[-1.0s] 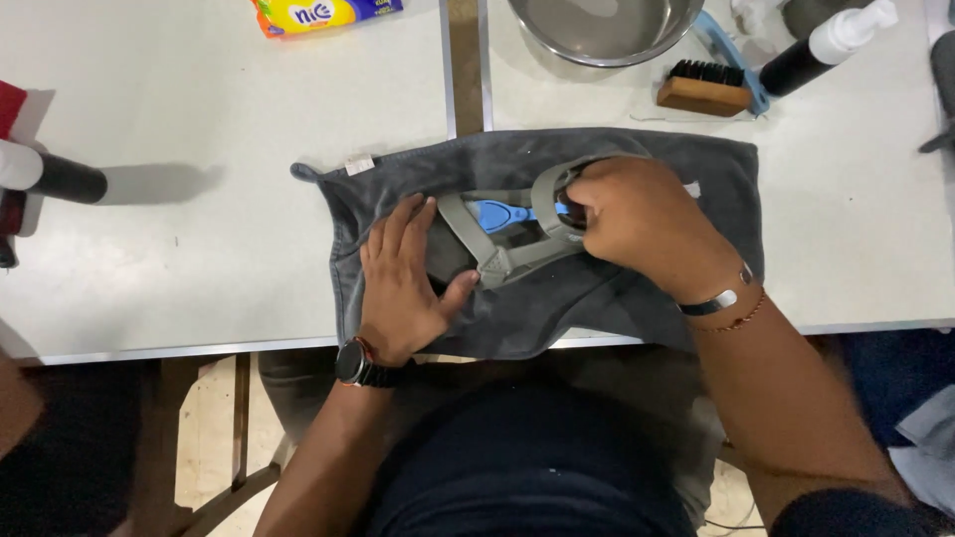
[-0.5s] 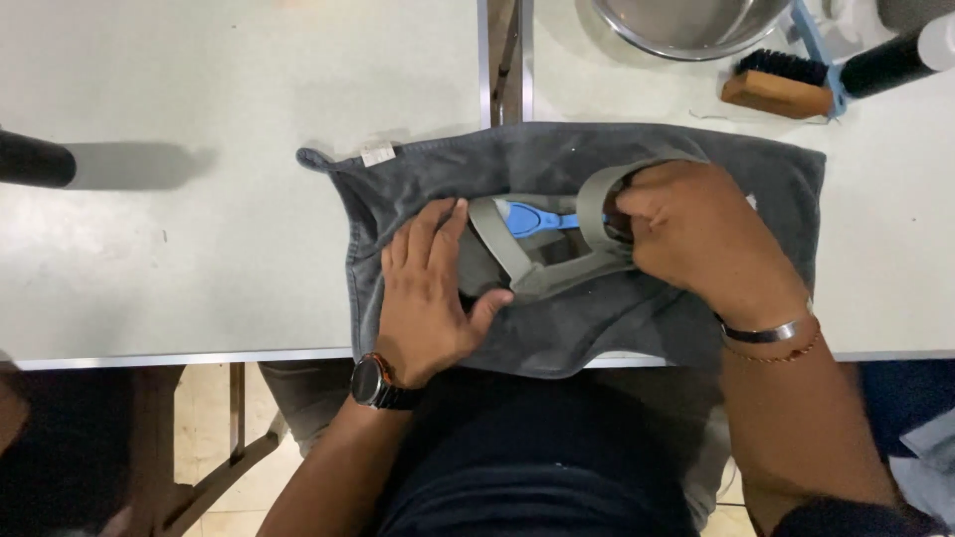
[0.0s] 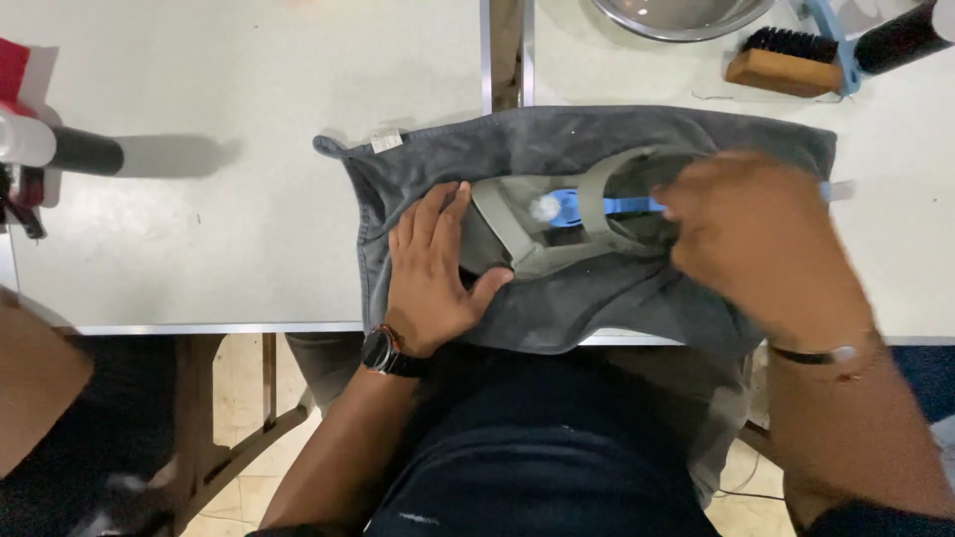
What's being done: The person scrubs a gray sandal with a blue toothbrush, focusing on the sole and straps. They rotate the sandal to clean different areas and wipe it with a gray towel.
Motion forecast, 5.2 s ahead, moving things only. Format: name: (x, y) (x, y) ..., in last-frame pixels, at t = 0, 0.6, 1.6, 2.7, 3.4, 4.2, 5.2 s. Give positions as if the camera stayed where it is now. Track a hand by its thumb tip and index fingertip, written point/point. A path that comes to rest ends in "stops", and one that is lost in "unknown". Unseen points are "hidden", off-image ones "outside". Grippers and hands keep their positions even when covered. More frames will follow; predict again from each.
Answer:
gray sandal: (575, 216) (587, 212) (646, 177) (641, 172) (645, 167) (628, 173) (639, 167)
blue scrub brush with white bristles: (627, 206) (832, 209) (715, 232) (755, 156) (648, 258) (748, 204) (641, 249)
left hand: (509, 271)/(467, 190) (511, 275)/(493, 251) (547, 262)/(552, 202) (532, 258)/(545, 231) (544, 265)/(544, 197) (538, 265)/(541, 205) (541, 266)/(541, 196)
right hand: (694, 239)/(662, 210) (874, 246)/(874, 226) (746, 298)/(735, 273) (809, 216)/(782, 172) (694, 318)/(663, 292) (777, 274)/(768, 238) (682, 300)/(663, 278)

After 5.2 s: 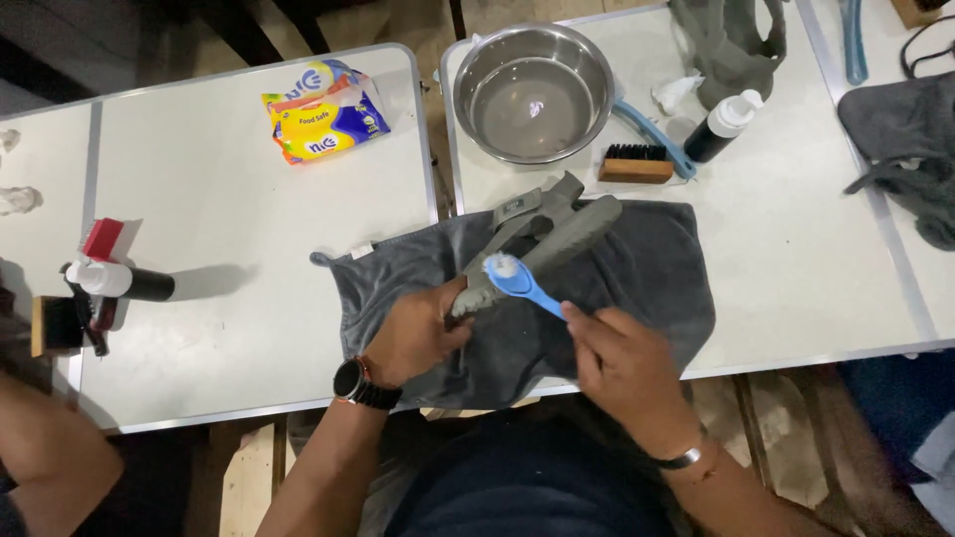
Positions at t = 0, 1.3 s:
blue scrub brush with white bristles: (540, 297) (602, 245)
left hand: (477, 324)/(472, 272) (470, 317)/(471, 308)
right hand: (580, 332)/(561, 316) (629, 281)/(619, 257)

